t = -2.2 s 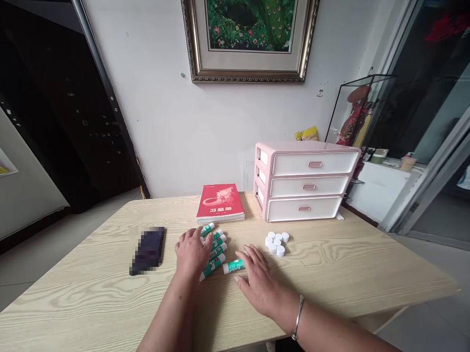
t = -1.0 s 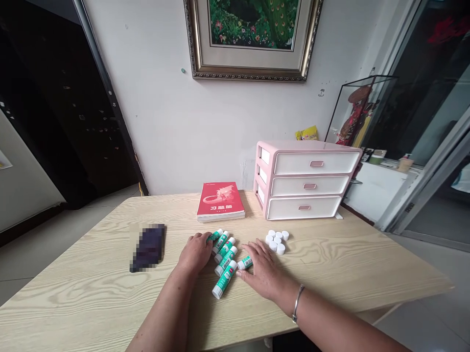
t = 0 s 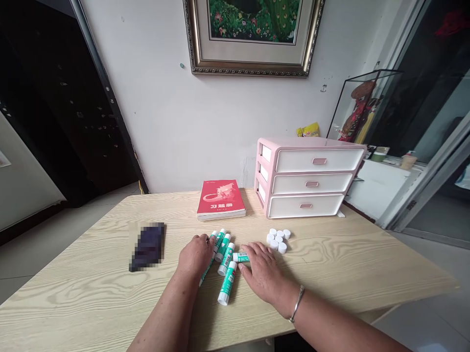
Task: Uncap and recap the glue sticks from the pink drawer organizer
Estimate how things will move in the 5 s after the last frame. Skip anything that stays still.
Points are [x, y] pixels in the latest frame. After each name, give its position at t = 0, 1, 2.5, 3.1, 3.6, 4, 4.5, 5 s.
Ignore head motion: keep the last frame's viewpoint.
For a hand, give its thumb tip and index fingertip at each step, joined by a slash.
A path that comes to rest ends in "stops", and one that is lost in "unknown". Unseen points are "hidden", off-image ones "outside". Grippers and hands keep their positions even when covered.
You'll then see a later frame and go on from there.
left hand: [214, 235]/[210, 244] [186, 189]/[211, 220] [186, 184]/[198, 222] [188, 185]/[200, 223] [186, 184]/[198, 222] [173, 184]/[192, 224] [180, 186]/[196, 223] [213, 224]/[206, 234]
right hand: [242, 264]/[240, 249] [261, 182]/[254, 212] [257, 182]/[255, 212] [258, 182]/[254, 212] [258, 183]/[252, 211] [264, 181]/[257, 213] [261, 178]/[256, 211] unknown

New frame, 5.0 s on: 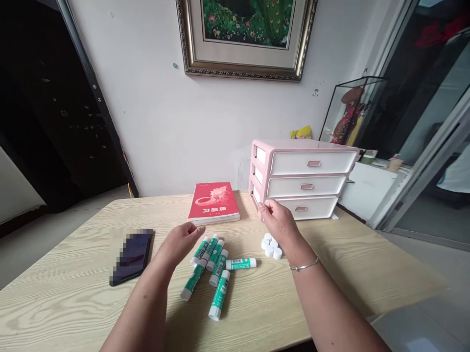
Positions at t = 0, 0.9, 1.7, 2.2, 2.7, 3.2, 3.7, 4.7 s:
green and white glue stick: [200, 251] [202, 246] [202, 245] [211, 237] [219, 240] [216, 244] [207, 241] [193, 237]
white glue stick cap: [265, 243] [264, 241] [260, 239] [227, 222] [230, 230] [224, 236] [215, 234] [200, 231]
left hand: [205, 230]/[197, 240] [203, 249]/[201, 249] [202, 250]/[200, 253] [215, 241]/[216, 237] [219, 249]/[224, 243] [220, 250]/[226, 243] [207, 229]/[208, 249] [195, 238]/[195, 236]

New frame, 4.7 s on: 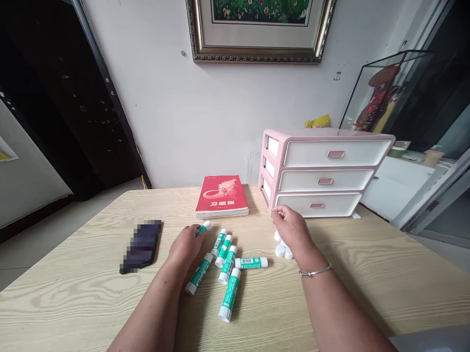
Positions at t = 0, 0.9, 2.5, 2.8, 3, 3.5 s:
green and white glue stick: [200, 231] [213, 227] stops
green and white glue stick: [218, 242] [220, 239] [212, 229] [213, 229] [219, 232] [225, 233]
white glue stick cap: [207, 225] [217, 225] stops
white glue stick cap: hidden hidden [276, 234] [267, 224] [246, 224] [241, 227]
left hand: [202, 232]/[202, 229] [221, 245]/[221, 240] [208, 226]/[207, 225] [209, 226]/[211, 226] [216, 231]/[216, 228] [221, 235]/[222, 229]
right hand: [274, 213]/[272, 214] [280, 248]/[269, 244] [281, 236]/[272, 231] [266, 227]/[260, 218] [246, 226]/[246, 216] [243, 230]/[241, 222]

